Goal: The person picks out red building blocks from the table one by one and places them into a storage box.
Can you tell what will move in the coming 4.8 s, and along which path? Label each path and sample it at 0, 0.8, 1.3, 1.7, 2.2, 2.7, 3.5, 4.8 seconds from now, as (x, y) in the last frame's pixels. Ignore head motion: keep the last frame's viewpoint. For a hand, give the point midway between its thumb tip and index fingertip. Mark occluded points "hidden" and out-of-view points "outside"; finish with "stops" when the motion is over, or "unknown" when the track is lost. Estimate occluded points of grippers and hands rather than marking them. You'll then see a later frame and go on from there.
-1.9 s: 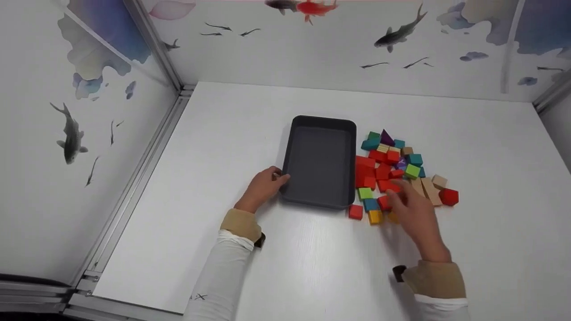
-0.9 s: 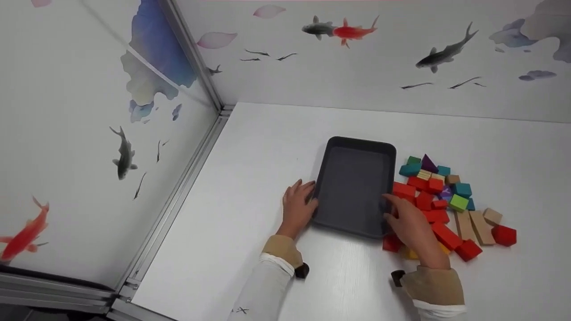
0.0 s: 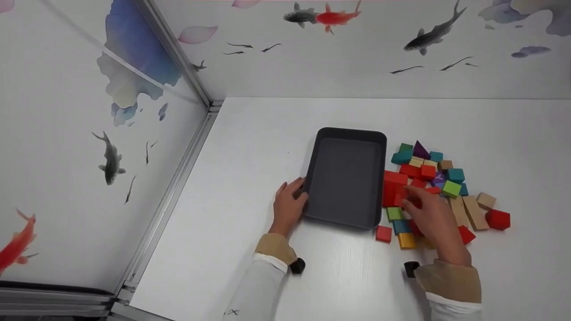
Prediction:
small red cube: (434, 190) (434, 190) (422, 194) (412, 197) (413, 189) (413, 189) (392, 189) (360, 204)
right hand: (406, 194) (401, 199) (409, 195) (411, 198) (416, 192) (411, 194) (395, 198) (365, 212)

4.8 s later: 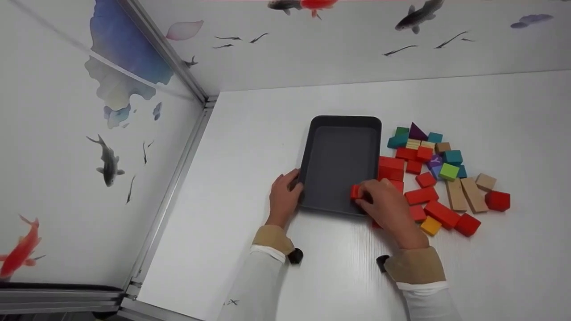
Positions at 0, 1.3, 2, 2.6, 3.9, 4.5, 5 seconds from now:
small red cube: (356, 192) (359, 208) stops
right hand: (360, 200) (362, 209) (380, 174) (397, 179) (384, 194) (385, 196) (386, 190)

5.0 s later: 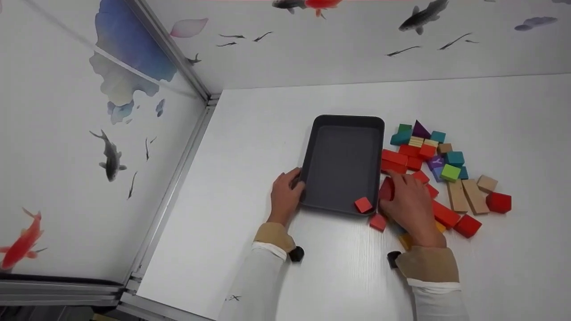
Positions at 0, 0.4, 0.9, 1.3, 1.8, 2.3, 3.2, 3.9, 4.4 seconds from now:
long red block: (386, 189) (391, 187) (402, 178) (397, 182) (385, 179) (365, 187) (360, 190) (350, 196) (348, 197)
right hand: (387, 190) (388, 183) (396, 174) (389, 178) (381, 175) (364, 189) (360, 194) stops

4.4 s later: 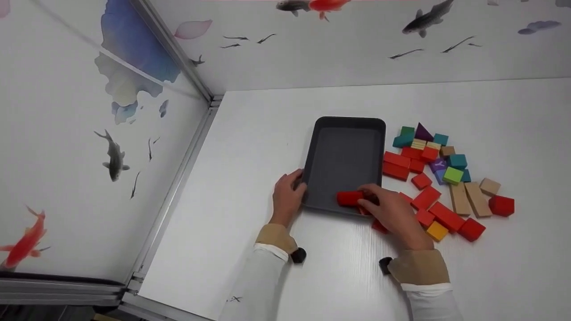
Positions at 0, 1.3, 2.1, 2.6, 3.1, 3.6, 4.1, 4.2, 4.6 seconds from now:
small red cube: (363, 210) (363, 210) (358, 213) (353, 211) (354, 200) stops
long red block: (351, 199) (346, 205) (336, 201) stops
right hand: (362, 199) (360, 205) (358, 213) (357, 213) (364, 195) (386, 188) (396, 191) (393, 193) (392, 198)

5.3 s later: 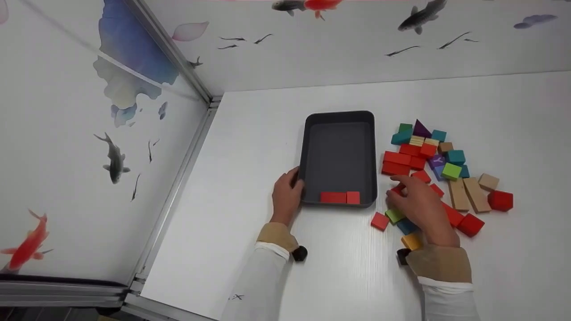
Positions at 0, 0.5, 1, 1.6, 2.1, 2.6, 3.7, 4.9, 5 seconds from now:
small red cube: (352, 198) (352, 198) (352, 198) (352, 198) (352, 198) (352, 198) (352, 198) (339, 200) (337, 200)
long red block: (334, 198) (334, 198) (334, 198) (334, 198) (334, 198) (334, 198) (334, 198) (321, 199) (319, 198)
small red cube: (397, 191) (384, 187) (377, 185) (381, 185) (382, 189) (373, 189) (363, 198) (352, 201) (350, 201)
right hand: (390, 189) (382, 182) (377, 182) (378, 185) (380, 186) (370, 189) (363, 197) (360, 202) (359, 201)

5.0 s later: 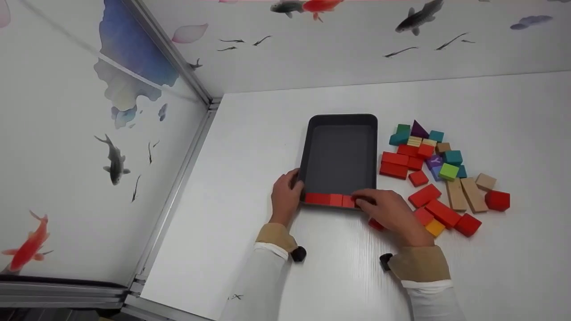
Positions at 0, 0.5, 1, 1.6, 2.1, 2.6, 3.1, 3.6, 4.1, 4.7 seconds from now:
small red cube: (418, 178) (418, 178) (418, 178) (418, 178) (418, 178) (411, 183) (404, 192) (401, 193) (407, 179) (379, 187)
right hand: (357, 202) (349, 207) (356, 202) (384, 184) (407, 177) (405, 179) (401, 192) (399, 194) (403, 177) (376, 188)

